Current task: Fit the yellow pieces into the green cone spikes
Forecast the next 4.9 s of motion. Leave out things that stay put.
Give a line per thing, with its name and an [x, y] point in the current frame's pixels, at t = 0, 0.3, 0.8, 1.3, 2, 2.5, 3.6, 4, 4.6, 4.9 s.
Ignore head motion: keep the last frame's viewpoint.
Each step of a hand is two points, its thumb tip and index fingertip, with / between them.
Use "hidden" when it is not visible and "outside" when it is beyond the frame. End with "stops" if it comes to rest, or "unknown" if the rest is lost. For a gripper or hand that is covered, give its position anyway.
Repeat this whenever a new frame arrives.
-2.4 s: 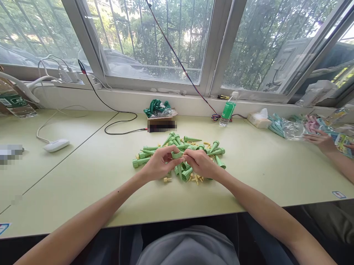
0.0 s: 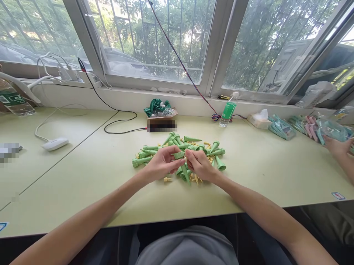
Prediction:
left hand: [187, 161]/[182, 159] [189, 165]/[182, 166] [188, 160]/[183, 160] [186, 165]/[182, 166] [182, 154]/[176, 156] [185, 157]/[180, 158] [182, 151]/[177, 157] [183, 154]/[178, 156] [183, 155]/[180, 155] [185, 156]/[181, 157]

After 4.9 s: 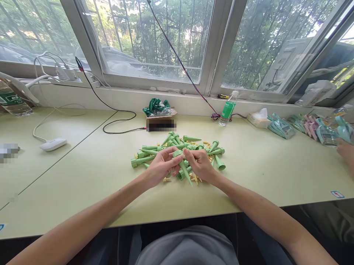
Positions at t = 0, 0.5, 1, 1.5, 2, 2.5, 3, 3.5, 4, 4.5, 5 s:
green cone spike: [182, 164] [179, 159] [179, 160] [181, 164] [178, 162] [179, 164] [179, 163] [177, 158] [170, 150] [169, 152] [165, 149]
left hand: [184, 156]/[180, 157] [186, 161]/[180, 159] [183, 164]/[180, 165] [183, 154]/[180, 157] [181, 151]/[176, 157] [182, 153]/[177, 155] [183, 155]/[178, 155] [179, 148]/[175, 152] [171, 138]/[167, 143] [172, 139]/[168, 144] [167, 138]/[162, 140]
right hand: [185, 151]/[197, 162] [183, 149]/[196, 164] [181, 149]/[195, 163] [183, 150]/[189, 159] [184, 153]/[191, 163] [182, 152]/[188, 164] [182, 152]/[188, 164] [187, 145]/[189, 161] [168, 180]/[167, 180] [168, 182]/[162, 183] [171, 180]/[168, 183]

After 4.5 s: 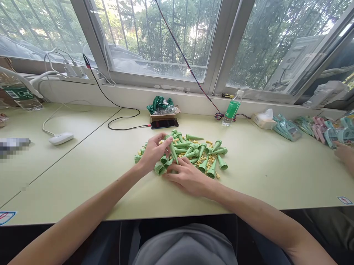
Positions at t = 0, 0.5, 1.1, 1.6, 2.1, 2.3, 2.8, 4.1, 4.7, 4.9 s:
green cone spike: [172, 149] [169, 146] [170, 154] [173, 157] stops
left hand: [176, 137]/[171, 141] [170, 135]/[165, 137] [173, 145]/[172, 143] [176, 144]/[176, 146] [184, 154]/[179, 162] [179, 146]/[175, 156] [184, 154]/[182, 154] [182, 148]/[180, 150] [173, 144]/[171, 144] [172, 144]/[169, 143]
right hand: [170, 179]/[164, 179] [173, 177]/[170, 181] [171, 180]/[174, 185] [171, 181]/[173, 185] [171, 181]/[171, 186] [175, 171]/[173, 174] [187, 147]/[187, 147] [186, 149]/[185, 149] [188, 145]/[188, 146] [188, 145]/[187, 146]

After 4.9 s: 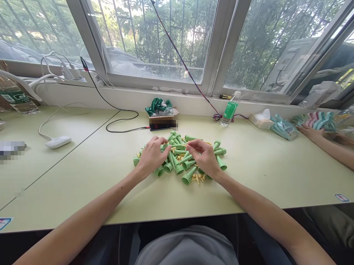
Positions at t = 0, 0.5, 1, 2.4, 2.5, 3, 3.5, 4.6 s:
left hand: [171, 145]/[168, 144] [170, 145]/[167, 147] [167, 139]/[165, 140] [178, 143]/[174, 145] [178, 144]/[174, 146] [180, 147]/[176, 148] stops

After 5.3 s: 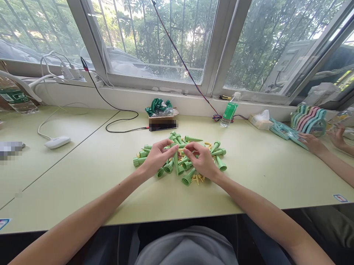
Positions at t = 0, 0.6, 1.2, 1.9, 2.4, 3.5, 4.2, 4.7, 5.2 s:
right hand: [184, 149]/[183, 152] [185, 148]/[187, 157] [183, 152]/[183, 151] [184, 149]/[189, 160] [183, 151]/[183, 151] [185, 149]/[190, 160] [183, 151]/[185, 159] [184, 150]/[184, 152] [184, 150]/[184, 157]

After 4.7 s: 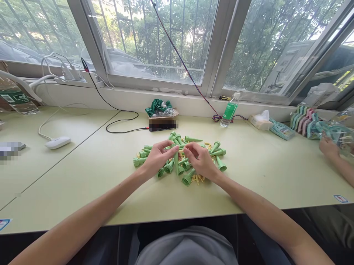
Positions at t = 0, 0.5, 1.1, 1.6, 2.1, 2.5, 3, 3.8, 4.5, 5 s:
green cone spike: [176, 158] [176, 158] [176, 158] [176, 159] [176, 158] [176, 159] [176, 160] [178, 161] [182, 163] [180, 160]
right hand: [184, 150]/[184, 153] [184, 150]/[184, 158] [183, 152]/[183, 152] [183, 151]/[185, 160] [182, 153]/[183, 155] [183, 152]/[186, 161] [182, 153]/[183, 153] [184, 151]/[188, 160] [187, 149]/[192, 159] [186, 149]/[193, 159]

